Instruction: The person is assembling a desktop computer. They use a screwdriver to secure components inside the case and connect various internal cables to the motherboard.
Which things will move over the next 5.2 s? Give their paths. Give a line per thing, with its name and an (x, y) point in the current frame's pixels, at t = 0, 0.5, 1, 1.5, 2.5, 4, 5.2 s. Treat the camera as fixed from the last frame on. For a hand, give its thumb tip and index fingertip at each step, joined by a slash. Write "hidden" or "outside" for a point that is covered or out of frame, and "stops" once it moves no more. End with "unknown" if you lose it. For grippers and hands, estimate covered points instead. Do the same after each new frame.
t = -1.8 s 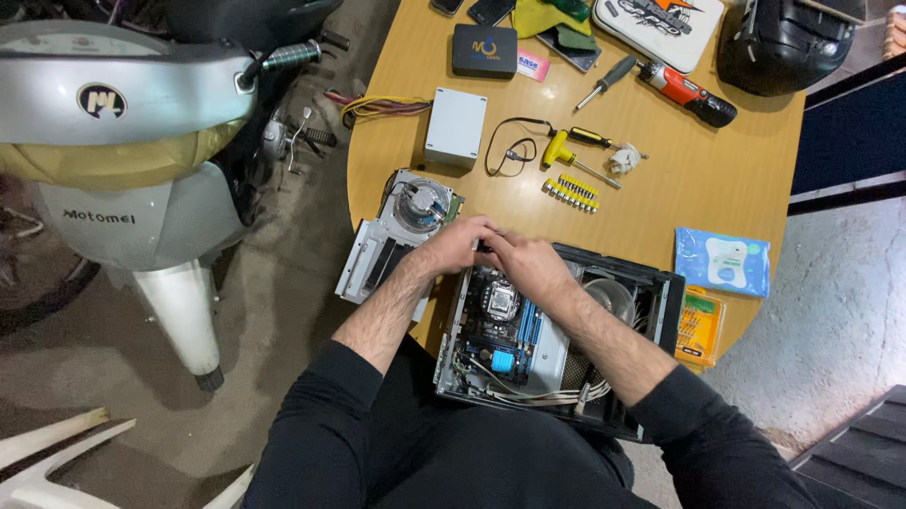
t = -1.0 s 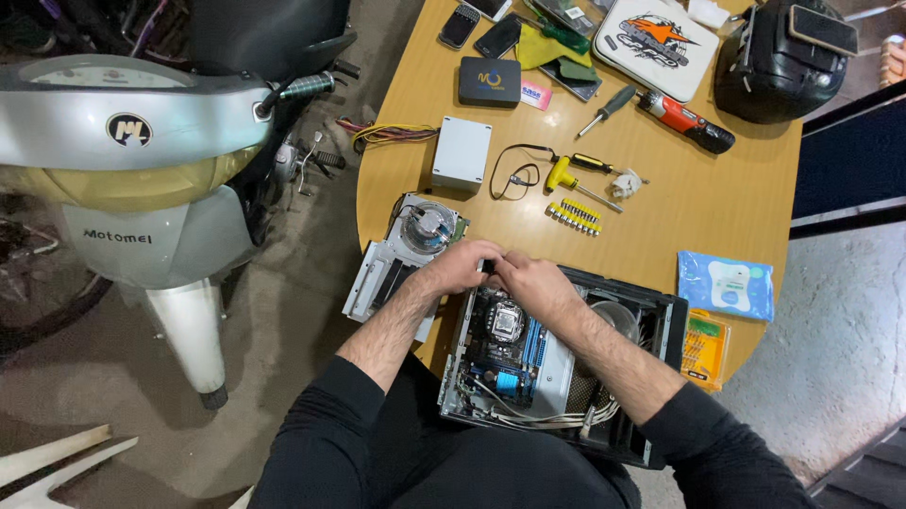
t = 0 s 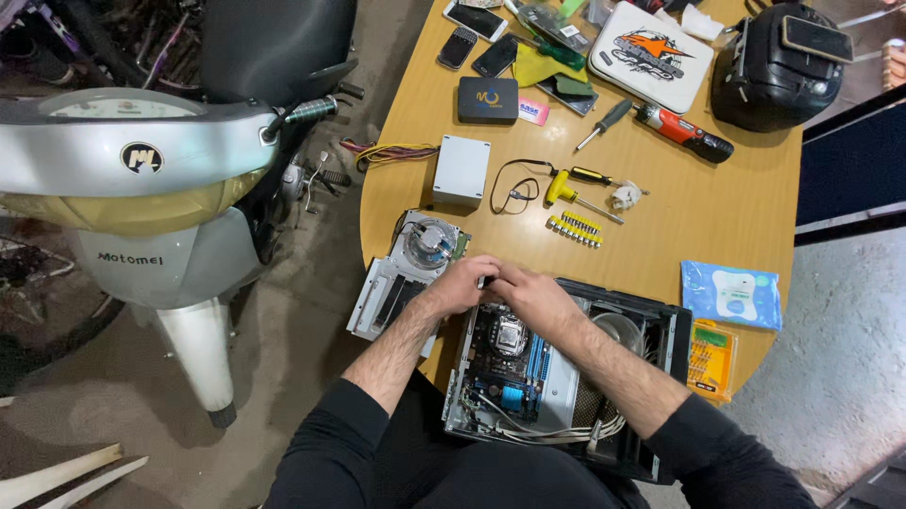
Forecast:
orange-handled screwdriver: hidden hidden hidden hidden (628, 417) (655, 383) (666, 382)
left hand: (501, 295)/(496, 285) (502, 294)/(496, 284) (501, 295)/(496, 283) (500, 298)/(499, 288) (582, 433)/(574, 415) (600, 374)/(609, 315) (606, 372)/(612, 327)
right hand: (496, 292)/(494, 289) (498, 287)/(493, 278) (505, 287)/(496, 284) (510, 286)/(494, 274) (616, 421)/(617, 408) (645, 384)/(676, 385) (660, 384)/(687, 394)

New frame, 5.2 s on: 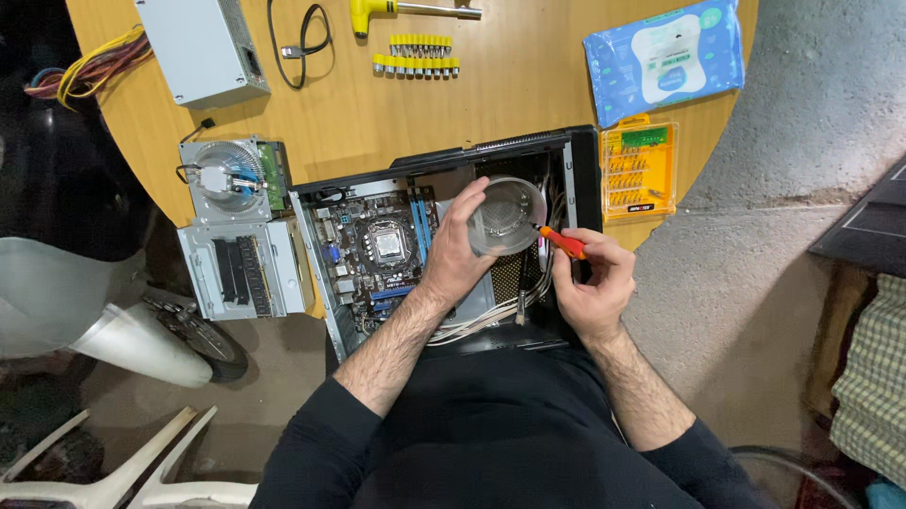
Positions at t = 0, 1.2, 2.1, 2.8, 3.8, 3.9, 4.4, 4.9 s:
orange-handled screwdriver: (562, 242) (520, 248) (534, 240) (545, 261) (508, 316) (507, 320) (508, 330) (506, 332)
left hand: (507, 240)/(487, 192) (510, 241)/(490, 188) (510, 240)/(490, 190) (489, 283)/(468, 243) (466, 324)/(447, 298) (467, 326)/(447, 300) (467, 328)/(446, 302) (464, 330)/(449, 317)
right hand: (556, 246)/(588, 250) (519, 256)/(522, 249) (533, 248)/(546, 243) (558, 265)/(581, 252) (521, 321)/(545, 301) (519, 327)/(544, 308) (519, 340)/(545, 322) (514, 338)/(539, 324)

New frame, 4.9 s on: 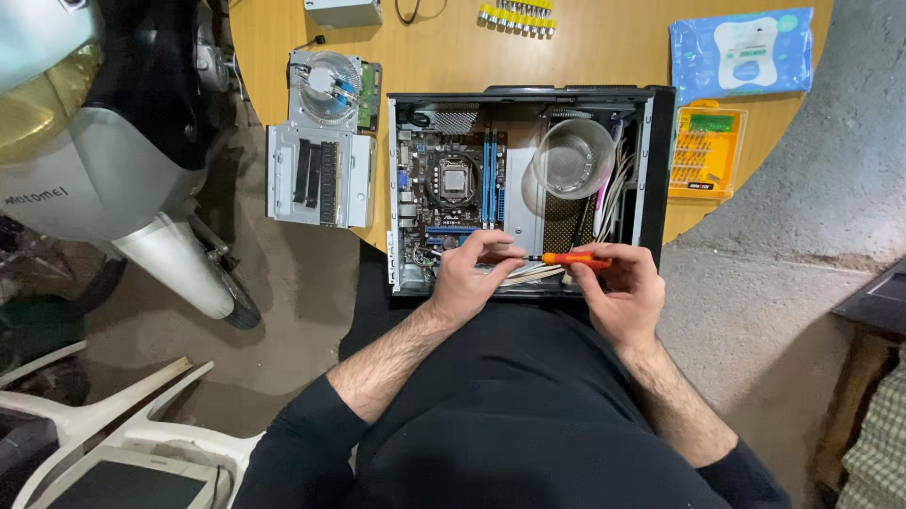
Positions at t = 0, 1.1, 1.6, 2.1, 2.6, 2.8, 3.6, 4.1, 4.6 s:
orange-handled screwdriver: (568, 259) (567, 259) (568, 254) (546, 240) (551, 240) (557, 239) (561, 240) (568, 237) (543, 241)
bundle of white internal cables: (531, 273) (531, 273) (531, 273) (531, 273) (531, 273) (531, 273) (518, 278) (510, 267) (505, 215)
left hand: (522, 259)/(512, 241) (517, 257)/(510, 238) (507, 271)/(497, 240) (424, 282)/(414, 254) (447, 241)/(449, 242) (441, 240)/(451, 239) (479, 292)/(455, 284) (457, 270)/(446, 273) (472, 150)/(471, 155)
right hand: (575, 265)/(602, 254) (571, 266)/(603, 249) (573, 262)/(605, 243) (551, 244)/(580, 224) (557, 242)/(584, 224) (562, 244)/(589, 226) (568, 244)/(594, 229) (573, 240)/(598, 224) (550, 246)/(578, 224)

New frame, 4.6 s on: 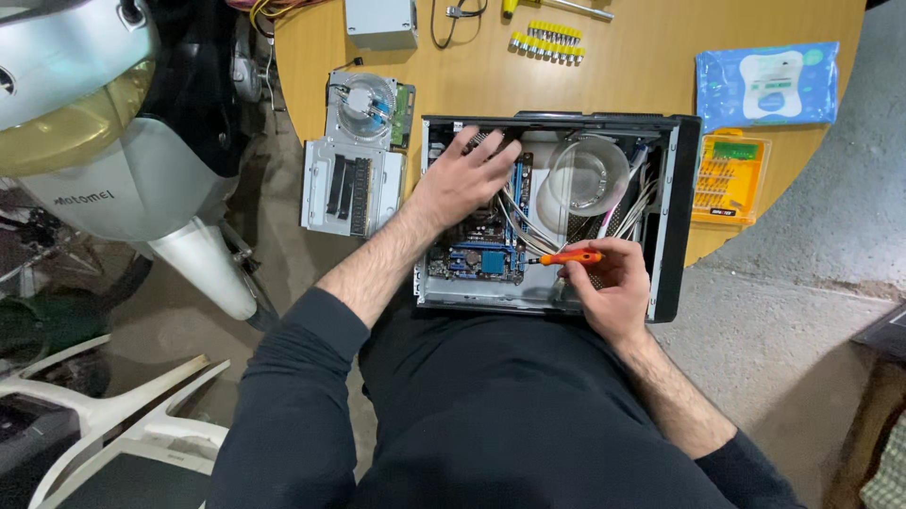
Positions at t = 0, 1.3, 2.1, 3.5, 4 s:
orange-handled screwdriver: (565, 257) (439, 274) (440, 273) hidden hidden
left hand: (497, 167)/(496, 172) (407, 269)/(408, 256) (405, 270)/(406, 258) (430, 283)/(411, 266) (429, 282)/(415, 263)
right hand: (571, 262)/(600, 242) (440, 282)/(439, 272) (443, 283)/(440, 272) (436, 280)/(432, 277) (433, 283)/(437, 279)

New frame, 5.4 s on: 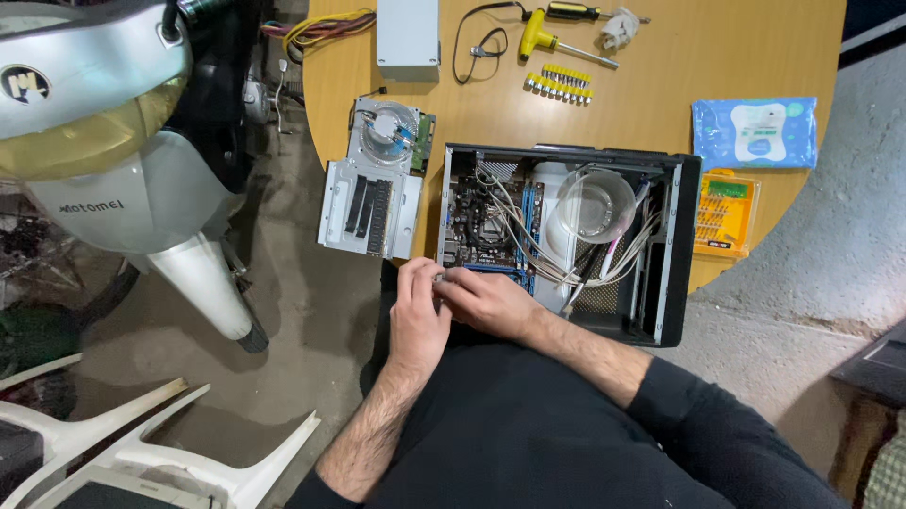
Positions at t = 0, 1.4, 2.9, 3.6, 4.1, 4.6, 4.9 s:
orange-handled screwdriver: hidden hidden hidden hidden hidden (553, 328) (589, 307)
left hand: (441, 299)/(442, 271) (439, 304)/(446, 270) (438, 297)/(427, 264) (443, 298)/(428, 262) (452, 299)/(435, 272) (517, 319)/(518, 314) (526, 314)/(518, 304)
right hand: (442, 303)/(451, 294) (446, 301)/(453, 293) (450, 294)/(441, 290) (447, 296)/(449, 288) (457, 290)/(462, 291) (546, 331)/(562, 329) (588, 312)/(578, 301)

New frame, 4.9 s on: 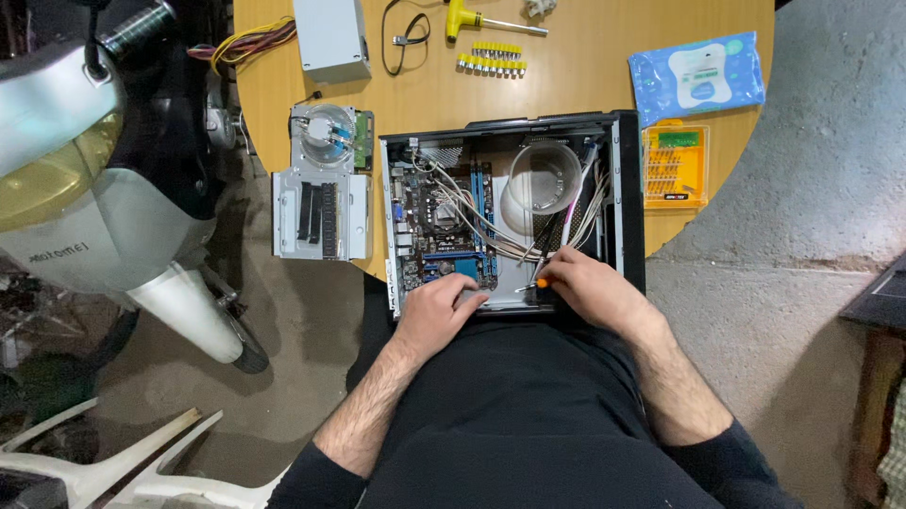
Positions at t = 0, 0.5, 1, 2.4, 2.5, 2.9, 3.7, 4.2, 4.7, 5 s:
orange-handled screwdriver: (542, 281) (563, 281) (583, 280) stops
bundle of white internal cables: (501, 240) (501, 240) (491, 235) (491, 236) (492, 239) (492, 236) (478, 237) (482, 238) (470, 229) (470, 228)
left hand: (486, 298)/(478, 289) (479, 287)/(465, 292) (481, 289)/(463, 290) (444, 245)/(448, 240) (437, 240)/(446, 239) (434, 249)/(445, 245) (465, 283)/(460, 265) (456, 272)/(465, 273) (401, 269)/(408, 259) (386, 282)/(384, 274)
right hand: (549, 287)/(538, 278) (568, 279)/(565, 277) (527, 252)/(521, 243) (513, 256)/(511, 247) (514, 258)/(512, 248) (516, 258)/(512, 246) (469, 276)/(467, 272) (476, 265)/(479, 286) (460, 259)/(454, 253) (450, 275)/(448, 270)

